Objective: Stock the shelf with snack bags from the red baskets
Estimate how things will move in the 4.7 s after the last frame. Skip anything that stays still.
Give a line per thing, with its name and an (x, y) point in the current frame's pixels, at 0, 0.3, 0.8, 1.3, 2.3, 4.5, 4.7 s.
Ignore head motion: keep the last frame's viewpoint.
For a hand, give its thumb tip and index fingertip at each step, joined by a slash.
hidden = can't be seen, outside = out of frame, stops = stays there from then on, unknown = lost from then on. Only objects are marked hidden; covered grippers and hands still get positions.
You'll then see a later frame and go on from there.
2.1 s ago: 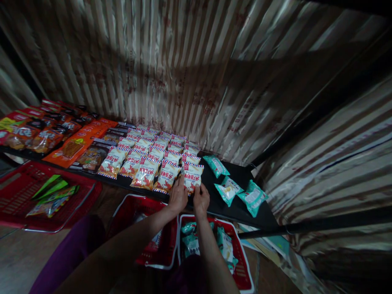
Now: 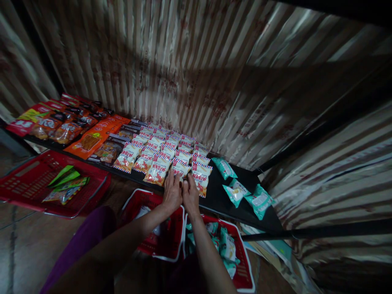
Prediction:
white snack bag with striped edges: hidden hidden hidden hidden (143, 220) (157, 225) (158, 228)
right hand: (186, 181)/(187, 174) (180, 176)/(182, 170) (181, 178)/(181, 172) (189, 185)/(189, 176) (156, 233)/(153, 229) (159, 225)/(157, 224) (166, 229)/(162, 227)

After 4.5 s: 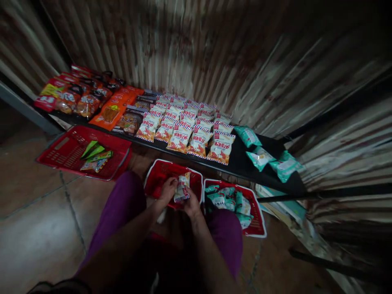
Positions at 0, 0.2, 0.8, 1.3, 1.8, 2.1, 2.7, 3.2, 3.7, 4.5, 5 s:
white snack bag with striped edges: (183, 187) (185, 188) (188, 197) (185, 190) (192, 200) (190, 206) (186, 194) (188, 195) (184, 198) (186, 202) (185, 204)
right hand: (185, 187)/(182, 186) (192, 189)/(188, 188) (196, 195)/(191, 192) (205, 194)/(196, 188) (201, 194)/(199, 190) (196, 191)/(194, 187) (194, 200)/(193, 189) (195, 199)/(195, 187) (190, 202)/(192, 189) (200, 192)/(199, 188) unknown

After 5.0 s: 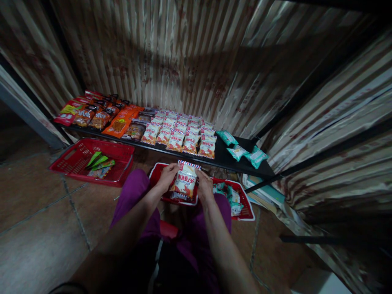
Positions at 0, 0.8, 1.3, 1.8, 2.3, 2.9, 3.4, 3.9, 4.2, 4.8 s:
white snack bag with striped edges: (186, 180) (187, 173) (185, 170) (184, 171) (185, 171) (185, 173) (182, 173) (180, 174) stops
left hand: (181, 166)/(181, 169) (185, 177)/(183, 176) (184, 173)/(182, 173) (181, 174)/(180, 172) (183, 167)/(182, 160) (176, 162)/(177, 166) (172, 160)/(171, 165) stops

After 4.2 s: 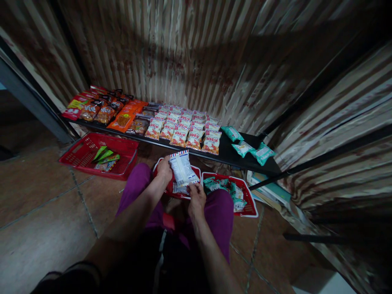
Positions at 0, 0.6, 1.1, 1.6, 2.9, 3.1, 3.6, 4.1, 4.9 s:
white snack bag with striped edges: (183, 169) (185, 171) (184, 174) (185, 173) (184, 175) (185, 177) (187, 180) (189, 180) (185, 180)
left hand: (172, 155)/(171, 159) (175, 156)/(174, 159) (181, 159)/(181, 161) (179, 159)/(179, 162) (183, 165)/(181, 168) (186, 165)/(182, 168) (187, 162)/(184, 166) (188, 167)/(186, 165) (181, 164)/(181, 164)
right hand: (191, 183)/(192, 185) (192, 184)/(195, 188) (192, 188)/(193, 189) (198, 185)/(197, 182) (189, 192)/(191, 178) (183, 191)/(193, 177) (188, 191)/(195, 177) (189, 188)/(193, 179) (188, 189)/(189, 183)

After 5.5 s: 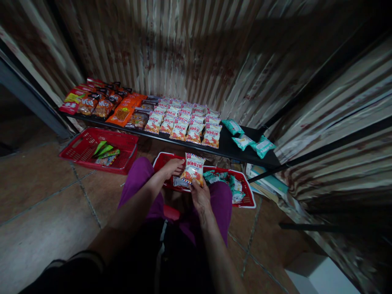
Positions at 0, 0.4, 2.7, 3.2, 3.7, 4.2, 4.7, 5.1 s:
white snack bag with striped edges: (194, 170) (197, 169) (206, 160) (214, 149) (217, 138) (216, 137) (216, 136) (217, 134)
right hand: (193, 179)/(196, 175) (194, 179)/(199, 174) (209, 169)/(207, 166) (216, 157)/(215, 155) (221, 144)/(221, 143) (219, 139)/(224, 139) (218, 137)/(221, 137) (217, 136)/(219, 135)

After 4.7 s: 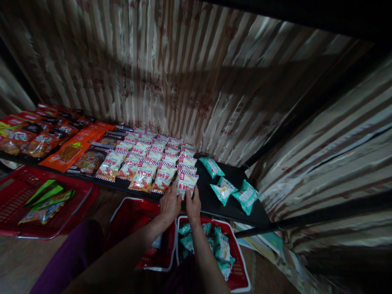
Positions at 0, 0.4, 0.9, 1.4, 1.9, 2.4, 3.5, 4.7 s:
white snack bag with striped edges: (187, 185) (187, 182) (186, 182) (187, 181) (184, 178) (184, 180) (182, 178) hidden
left hand: (178, 195)/(177, 182) (180, 195)/(183, 183) (181, 196)/(184, 183) (181, 196)/(184, 182) (177, 199)/(181, 185) (169, 188)/(171, 178) (162, 190)/(169, 180) (160, 186)/(164, 183)
right hand: (189, 188)/(194, 183) (187, 187)/(192, 181) (190, 184)/(199, 177) (189, 182)/(195, 176) (183, 187)/(186, 175) (176, 186)/(184, 175) (176, 183)/(183, 173) unknown

